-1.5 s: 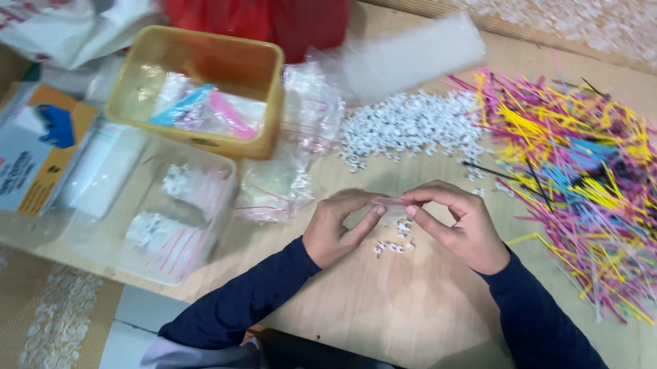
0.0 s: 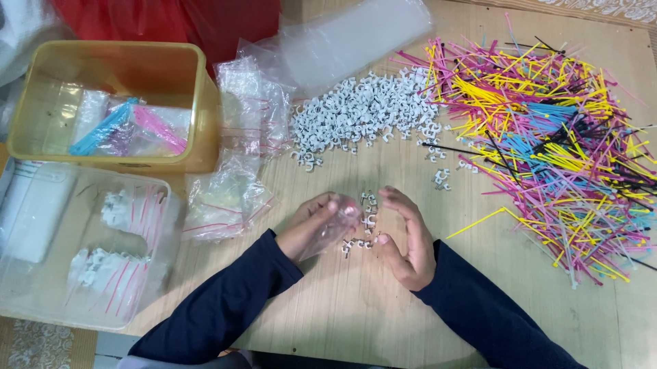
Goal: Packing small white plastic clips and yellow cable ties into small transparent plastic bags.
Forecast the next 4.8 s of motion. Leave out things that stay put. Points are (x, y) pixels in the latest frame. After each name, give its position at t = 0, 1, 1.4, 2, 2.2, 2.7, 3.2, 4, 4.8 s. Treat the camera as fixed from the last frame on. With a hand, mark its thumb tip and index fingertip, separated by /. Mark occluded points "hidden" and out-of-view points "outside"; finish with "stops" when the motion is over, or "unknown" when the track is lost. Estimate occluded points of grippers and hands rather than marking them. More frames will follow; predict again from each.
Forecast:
small transparent zip bag: (335, 223) (342, 224) (349, 222) (337, 219) (321, 209) (323, 210) (350, 227) (321, 207) (316, 202)
bunch of small white clips: (369, 205) (379, 220) (359, 224) (342, 220) (331, 212) (325, 218) hidden hidden hidden
bunch of small white clips: (363, 243) (363, 243) (363, 243) (363, 243) (361, 237) (356, 223) (359, 228) hidden hidden
left hand: (337, 202)/(355, 206) (351, 213)/(361, 208) (363, 231)/(364, 216) (330, 215)/(360, 202) (302, 179)/(343, 180) (310, 178)/(343, 183) (366, 244)/(366, 218) (308, 169)/(340, 177) (301, 172)/(334, 177)
right hand: (384, 230)/(382, 204) (383, 210)/(380, 203) (371, 226)/(360, 218) (383, 220)/(378, 197) (352, 253)/(339, 219) (363, 228)/(351, 224) (372, 228)/(368, 224) (358, 239)/(345, 231) (370, 252)/(351, 242)

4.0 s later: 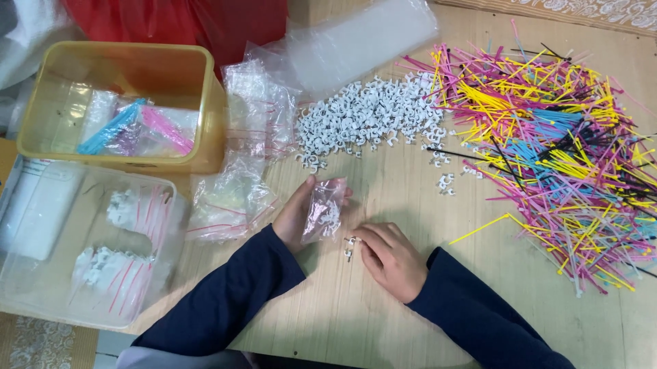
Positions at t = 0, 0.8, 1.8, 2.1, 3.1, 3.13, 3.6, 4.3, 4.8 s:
small transparent zip bag: (325, 209) (321, 204) (356, 229) (355, 225) (361, 242) (363, 239) (364, 211) (378, 211) (378, 204)
bunch of small white clips: (350, 246) (355, 238) (371, 227) hidden hidden hidden hidden hidden hidden
left hand: (313, 171)/(345, 179) (306, 174)/(339, 180) (371, 245)/(372, 212) (354, 218)/(369, 205) (361, 240)/(379, 221) (359, 236)/(378, 218) (312, 194)/(359, 180) (365, 240)/(362, 212) (365, 235)/(361, 212)
right hand: (362, 242)/(350, 233) (374, 255)/(355, 244) (374, 233)/(371, 230) (394, 227)/(385, 222) (387, 230)/(378, 214) (393, 228)/(383, 210) (376, 228)/(376, 222) (370, 238)/(373, 219) (376, 223)/(372, 212)

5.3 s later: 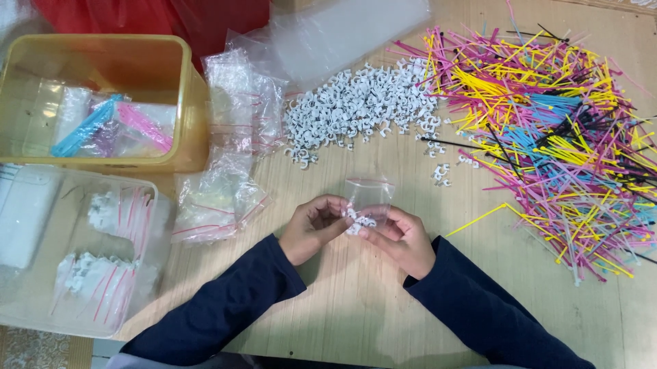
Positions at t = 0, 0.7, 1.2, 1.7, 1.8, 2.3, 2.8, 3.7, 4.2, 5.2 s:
small transparent zip bag: (365, 206) (365, 219) (355, 235) (356, 240) (356, 241) (356, 256) (355, 243) (336, 254) (165, 282) (77, 224)
left hand: (355, 223)/(353, 210) (352, 221)/(353, 214) (348, 220)/(353, 215) (345, 216)/(345, 222) (346, 218)/(346, 222) (356, 231)/(354, 233) (348, 220)/(343, 224) (334, 283)/(322, 251) (175, 300)/(166, 284) (66, 228)/(71, 215)
right hand: (357, 230)/(358, 211) (377, 219)/(369, 209) (377, 221)/(369, 215) (376, 215)/(365, 222) (373, 220)/(365, 222) (361, 229)/(358, 230) (368, 221)/(370, 233) (333, 259)/(337, 252) (171, 286)/(160, 277) (91, 214)/(91, 218)

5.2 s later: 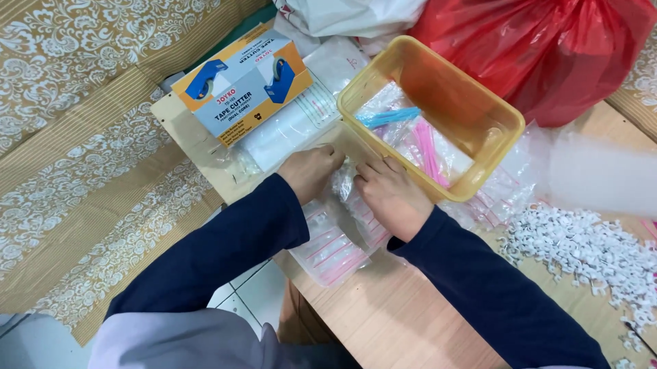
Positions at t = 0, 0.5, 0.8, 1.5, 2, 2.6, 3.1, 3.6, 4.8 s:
left hand: (322, 172)/(332, 166) (338, 188)/(340, 176) (349, 224)/(344, 214) (475, 335)/(480, 320) outside outside outside outside outside
right hand: (365, 186)/(359, 186) (362, 194)/(357, 189) (372, 208)/(371, 199) (532, 360)/(530, 342) outside outside outside outside outside

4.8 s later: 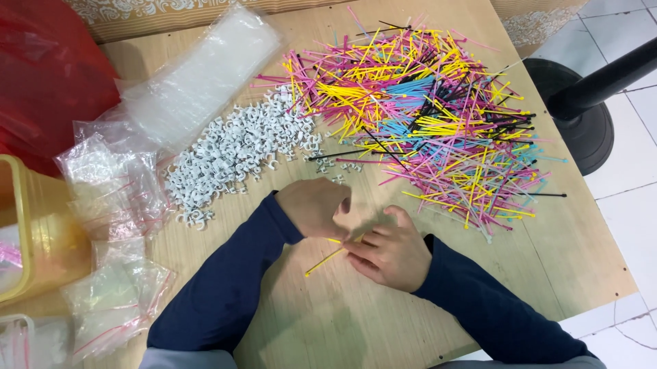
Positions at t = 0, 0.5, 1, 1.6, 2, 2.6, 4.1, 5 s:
yellow cable tie: (326, 259) (361, 274) (361, 274) (361, 274) (361, 274) (380, 260) (354, 257) (354, 257)
yellow cable tie: (337, 241) (359, 246) (359, 246) (359, 246) (359, 246) (380, 260) (361, 251) (361, 251)
yellow cable tie: hidden hidden hidden (355, 123) (365, 227) (380, 258) (365, 249) (365, 249)
yellow cable tie: hidden hidden hidden (410, 167) (365, 225) (380, 261) (351, 256) (351, 256)
left hand: (344, 236)/(341, 211) (366, 165)/(367, 155) (358, 148)/(361, 138) (351, 149)/(347, 136) (338, 212)/(324, 208) (350, 244)/(349, 246) (367, 147)/(361, 147) (321, 175)/(308, 175)
right hand: (346, 251)/(344, 245) (382, 214)/(383, 201) (401, 187)/(400, 181) (437, 169)/(435, 165) (396, 218)/(392, 211) (368, 267)/(374, 251) (432, 165)/(428, 162) (423, 180)/(414, 176)

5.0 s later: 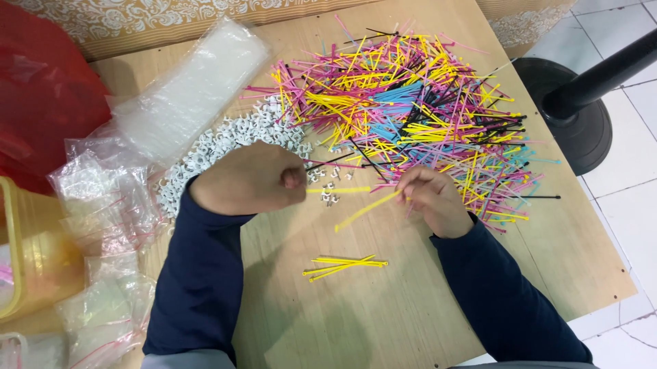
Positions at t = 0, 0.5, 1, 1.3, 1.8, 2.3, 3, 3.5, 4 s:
yellow cable tie: (339, 190) (342, 269) stops
yellow cable tie: (368, 209) (360, 289) stops
yellow cable tie: hidden hidden hidden (350, 155) (330, 169) (348, 276) stops
yellow cable tie: hidden hidden hidden hidden (404, 187) (349, 274) stops
yellow cable tie: hidden hidden hidden hidden hidden hidden hidden (331, 132) (355, 194)
yellow cable tie: hidden hidden hidden hidden hidden hidden hidden (416, 154) (359, 229)
left hand: (302, 190)/(290, 190) (349, 224)/(347, 222) (350, 157)/(348, 157) (339, 161)/(338, 158) (293, 191)/(291, 188) (355, 223)/(343, 220) (331, 150)/(329, 143) (311, 142)/(311, 144) (309, 194)/(307, 198)
right hand: (407, 190)/(399, 186) (388, 196)/(381, 187) (402, 157)/(406, 152) (408, 158)/(410, 154) (429, 181)/(425, 179) (381, 208)/(376, 191) (402, 164)/(396, 156) (426, 165)/(421, 158) (393, 207)/(392, 200)

